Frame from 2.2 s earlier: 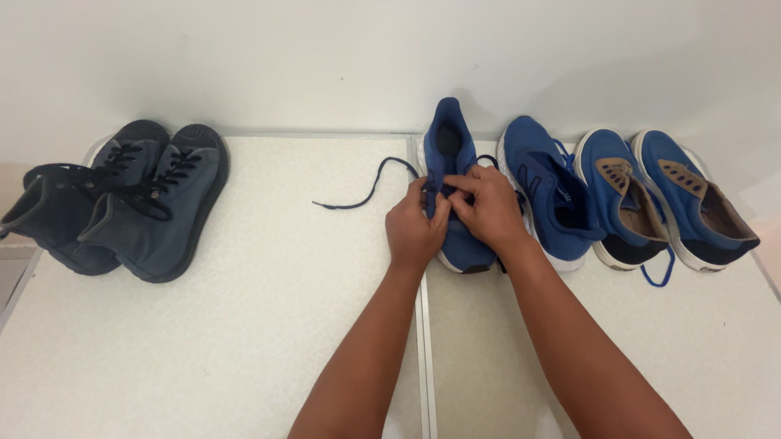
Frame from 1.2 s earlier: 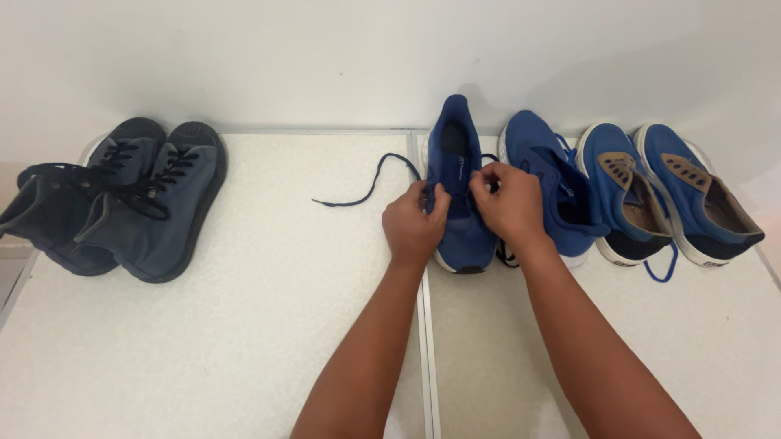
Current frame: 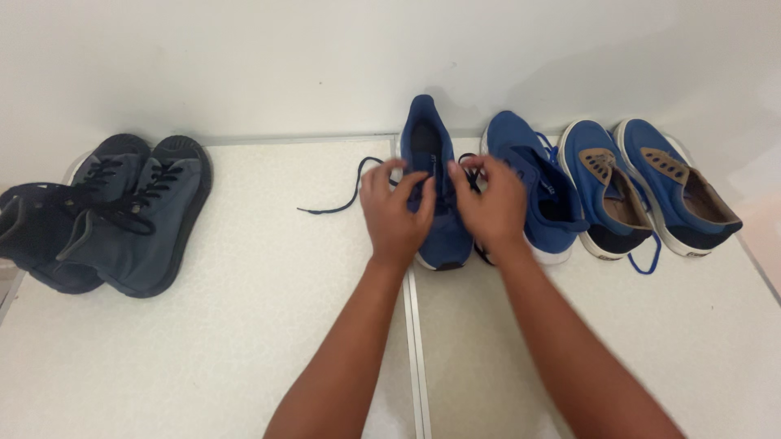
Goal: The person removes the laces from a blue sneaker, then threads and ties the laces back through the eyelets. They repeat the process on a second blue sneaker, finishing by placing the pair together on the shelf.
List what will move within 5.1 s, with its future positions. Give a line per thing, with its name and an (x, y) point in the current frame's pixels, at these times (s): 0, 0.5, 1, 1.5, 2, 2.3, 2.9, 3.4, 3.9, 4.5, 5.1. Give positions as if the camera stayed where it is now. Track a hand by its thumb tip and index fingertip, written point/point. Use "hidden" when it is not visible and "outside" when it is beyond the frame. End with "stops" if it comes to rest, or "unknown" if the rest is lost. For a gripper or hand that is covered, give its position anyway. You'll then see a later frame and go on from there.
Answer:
dark navy shoelace: (370, 160) (366, 164) (367, 168) (372, 161) (375, 169) (367, 178) (398, 157) (364, 180) (365, 178) (377, 196) (367, 183)
left hand: (430, 182)/(423, 172) (422, 175)/(421, 173) (436, 170)/(440, 156) (432, 175)/(433, 171) (348, 165)/(332, 153) (444, 174)/(442, 167) (387, 153)/(393, 144) (447, 177)/(434, 170) (425, 187)/(439, 181) (428, 217)/(413, 229) (431, 202)/(409, 192)
right hand: (449, 165)/(466, 163) (453, 159)/(470, 162) (454, 161)/(471, 159) (455, 160)/(469, 161) (454, 161)/(472, 163) (455, 159)/(473, 163) (459, 158)/(474, 158) (459, 157)/(472, 159) (460, 163)/(472, 158) (463, 162)/(482, 120) (435, 191)/(431, 185)

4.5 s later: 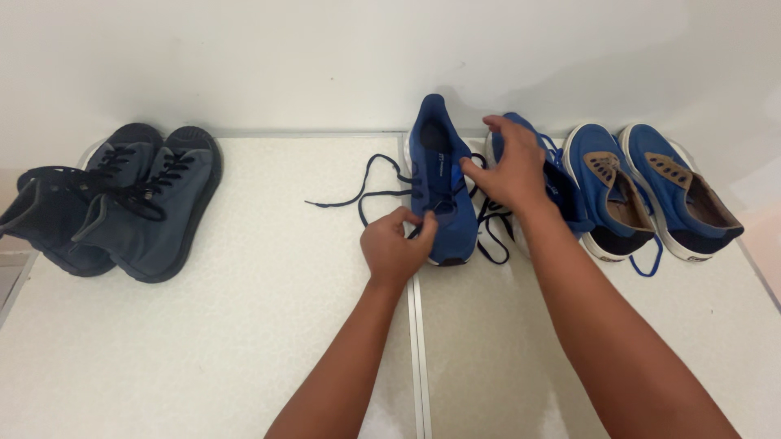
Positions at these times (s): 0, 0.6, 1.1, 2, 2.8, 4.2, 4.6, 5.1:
dark navy shoelace: (381, 190) (373, 177) (395, 169) (398, 176) (433, 178) (427, 193) (428, 191) (440, 194)
left hand: (430, 213)/(415, 225) (433, 198)/(411, 188) (428, 184)/(416, 178) (432, 187)/(417, 176) (428, 185)/(416, 174) (430, 189)/(413, 173) (430, 189)/(414, 172) (415, 184)/(411, 171)
right hand: (464, 160)/(484, 120) (437, 188)/(433, 182) (479, 171)/(485, 168) (485, 159)/(485, 156) (492, 161)/(492, 158) (440, 180)/(440, 169) (440, 187)/(430, 172) (471, 159)/(496, 141)

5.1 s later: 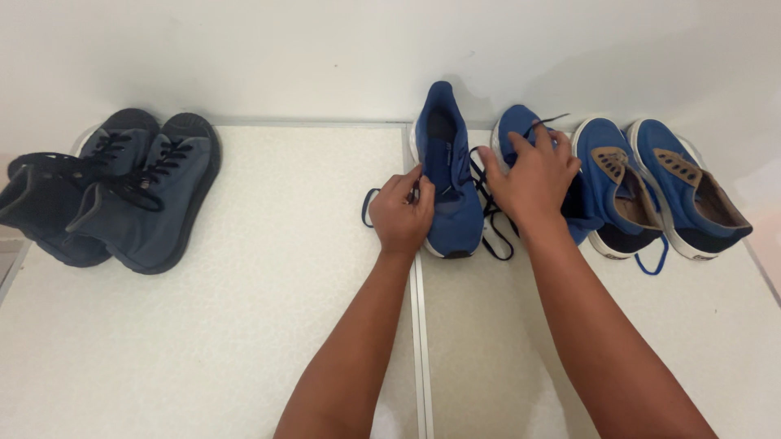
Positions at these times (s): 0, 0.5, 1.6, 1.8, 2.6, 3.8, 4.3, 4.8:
dark navy shoelace: (449, 188) (463, 190) (386, 184) (382, 183) (383, 184) (400, 193) (372, 195) (372, 189)
left hand: (424, 177)/(421, 164) (458, 178)/(442, 157) (463, 180)/(459, 175) (448, 167)/(446, 167) (459, 178)/(456, 168) (346, 165)/(352, 165) (444, 190)/(442, 185) (435, 182)/(419, 207)
right hand: (482, 153)/(509, 135) (470, 166)/(480, 158) (467, 164)/(473, 159) (468, 164)/(475, 162) (470, 165)/(474, 161) (465, 165)/(472, 161) (465, 176)/(471, 162) (475, 169)/(479, 139)

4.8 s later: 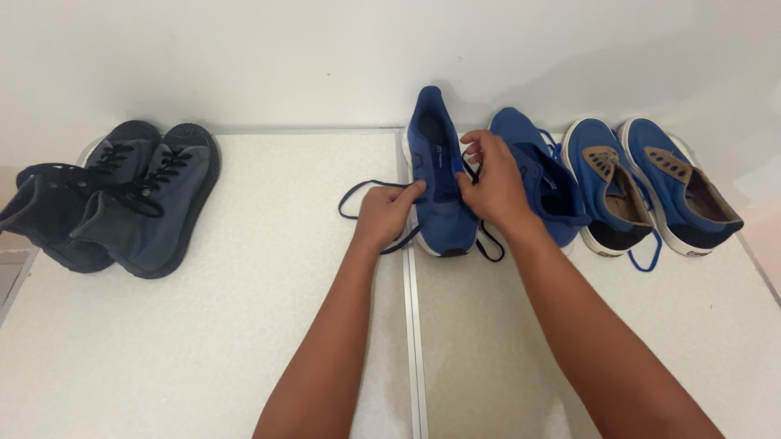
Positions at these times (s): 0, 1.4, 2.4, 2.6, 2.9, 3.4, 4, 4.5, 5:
dark navy shoelace: (360, 198) (364, 195) (367, 175) (374, 172) (480, 171) (404, 204) (469, 180) (427, 203) (366, 221)
left hand: (422, 189)/(407, 214) (427, 195)/(394, 178) (430, 193)/(394, 163) (433, 198)/(392, 162) (432, 199)/(395, 172) (425, 190)/(402, 183) (416, 187)/(402, 164) (424, 195)/(415, 175) (442, 203)/(438, 200)
right hand: (460, 175)/(462, 145) (428, 186)/(430, 181) (426, 187)/(431, 187) (456, 170)/(456, 174) (572, 147)/(556, 141) (430, 186)/(433, 184) (515, 142)/(504, 151) (435, 169)/(475, 141) (447, 181)/(460, 154)

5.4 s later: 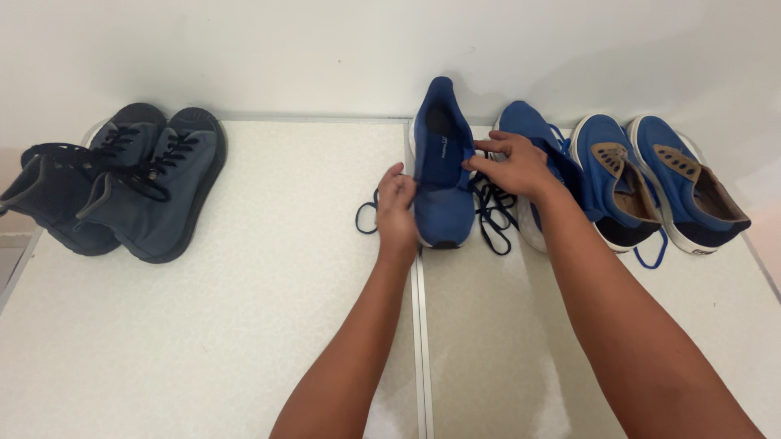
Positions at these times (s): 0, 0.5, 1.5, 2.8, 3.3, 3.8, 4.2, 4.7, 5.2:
dark navy shoelace: (370, 210) (370, 206) (372, 207) (371, 202) (400, 176) (374, 192) (373, 192) (371, 191) (412, 215)
left hand: (410, 177)/(414, 170) (456, 193)/(450, 186) (450, 187)/(449, 179) (449, 185)/(448, 182) (346, 148)/(352, 137) (449, 181)/(454, 173) (455, 191)/(454, 185) (430, 170)/(432, 178) (401, 143)/(404, 146)
right hand: (466, 166)/(475, 145) (465, 168)/(474, 148) (462, 169)/(473, 149) (471, 167)/(478, 148) (472, 168)/(479, 151) (457, 175)/(467, 147) (460, 180)/(472, 163) (464, 174)/(469, 161) (409, 229)/(415, 207)

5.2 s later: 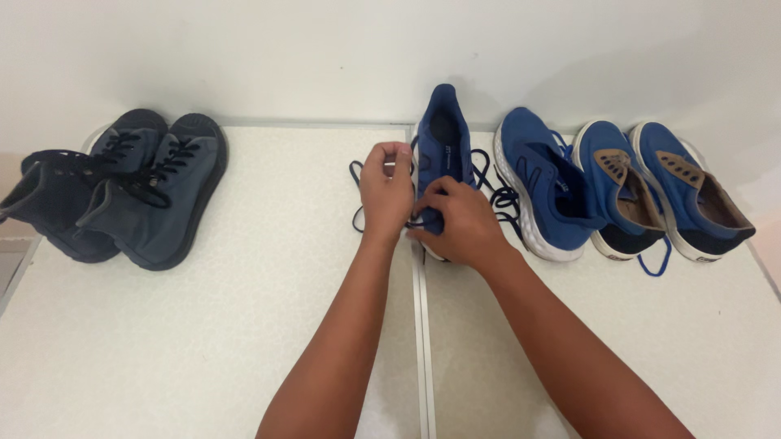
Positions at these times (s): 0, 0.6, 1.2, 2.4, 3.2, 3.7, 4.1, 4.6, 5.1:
dark navy shoelace: (416, 221) (462, 183) (406, 198) (374, 194) (348, 200) (336, 212) (333, 213) (345, 210) (338, 209)
left hand: (405, 149)/(408, 152) (412, 162)/(410, 164) (425, 204)/(420, 203) (370, 192)/(370, 187) (357, 188)/(357, 185) (431, 208)/(426, 197) (397, 192)/(396, 188) (394, 197)/(402, 199) (425, 202)/(420, 192)
right hand: (414, 235)/(420, 213) (614, 115)/(607, 128) (435, 195)/(464, 162) (421, 223)/(455, 174) (423, 225)/(456, 176) (446, 210)/(456, 185) (452, 206)/(458, 201) (461, 191)/(472, 187) (458, 188)/(462, 190)

